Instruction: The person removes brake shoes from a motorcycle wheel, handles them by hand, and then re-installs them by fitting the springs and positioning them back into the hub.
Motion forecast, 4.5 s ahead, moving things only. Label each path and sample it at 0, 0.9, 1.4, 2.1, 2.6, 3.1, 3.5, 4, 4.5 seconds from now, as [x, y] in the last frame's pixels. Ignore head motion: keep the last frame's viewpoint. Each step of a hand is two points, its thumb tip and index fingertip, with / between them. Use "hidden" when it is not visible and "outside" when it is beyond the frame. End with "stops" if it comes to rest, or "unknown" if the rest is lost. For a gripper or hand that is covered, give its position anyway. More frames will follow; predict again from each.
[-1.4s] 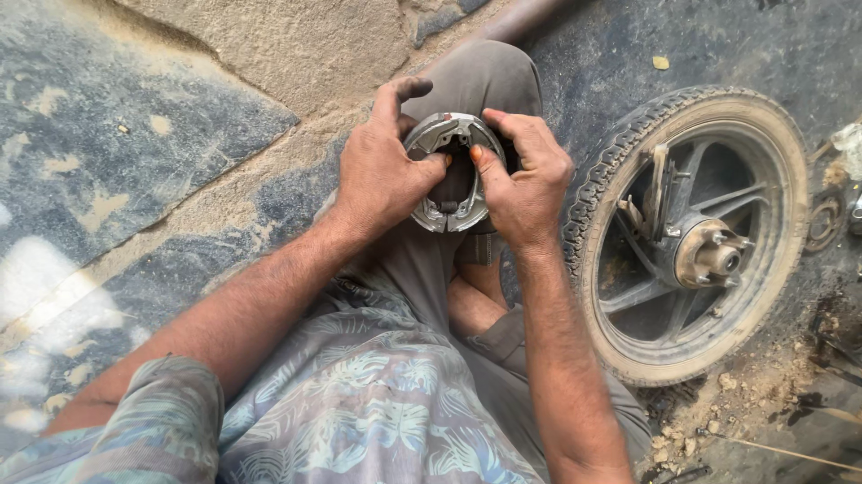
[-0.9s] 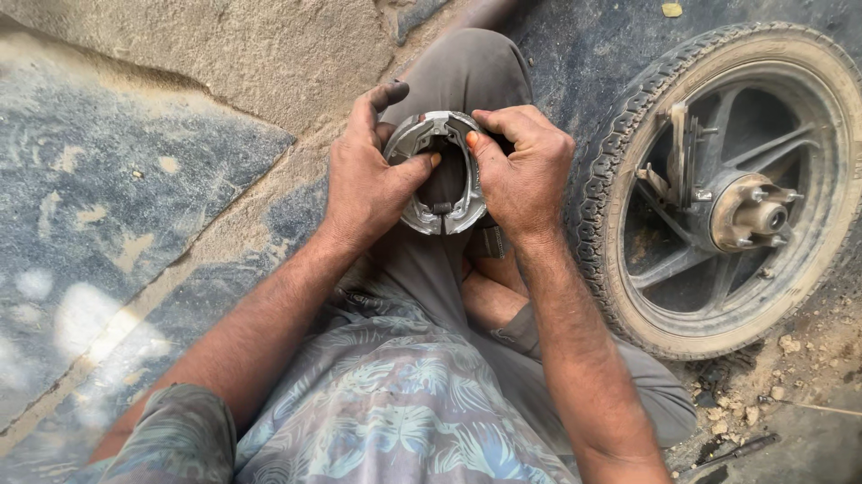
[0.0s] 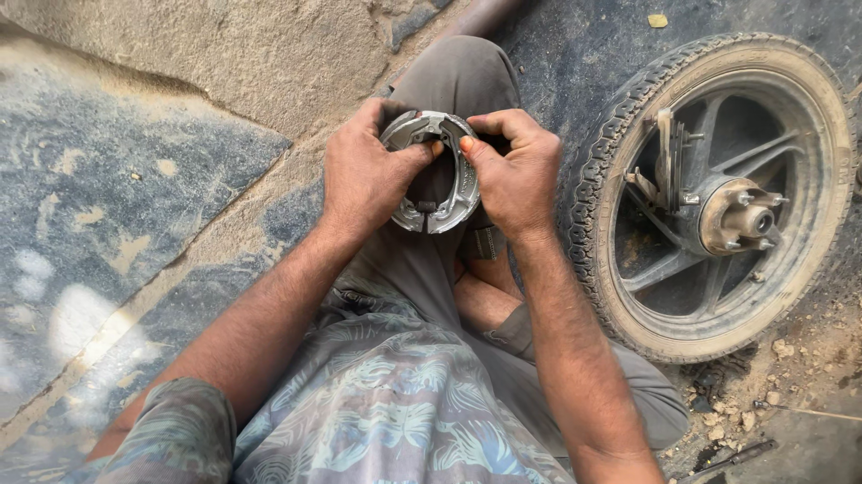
silver brake shoe pair with springs: [431, 171] [436, 165] [439, 172] [443, 169] [438, 193] [451, 194] [448, 189] [452, 185] [468, 181]
left hand: [435, 146]/[410, 116] [429, 141]/[398, 125] [426, 136]/[401, 128] [403, 79]/[427, 140] [418, 85]/[454, 162] [448, 88]/[472, 161] [446, 87]/[455, 155] [468, 99]/[429, 134] [491, 92]/[438, 120]
right hand: [465, 137]/[469, 117] [448, 151]/[449, 102] [450, 139]/[461, 109] [485, 142]/[511, 111] [481, 162]/[500, 130] [486, 152]/[505, 126] [482, 147]/[508, 124] [491, 155]/[526, 134] [510, 153]/[539, 135]

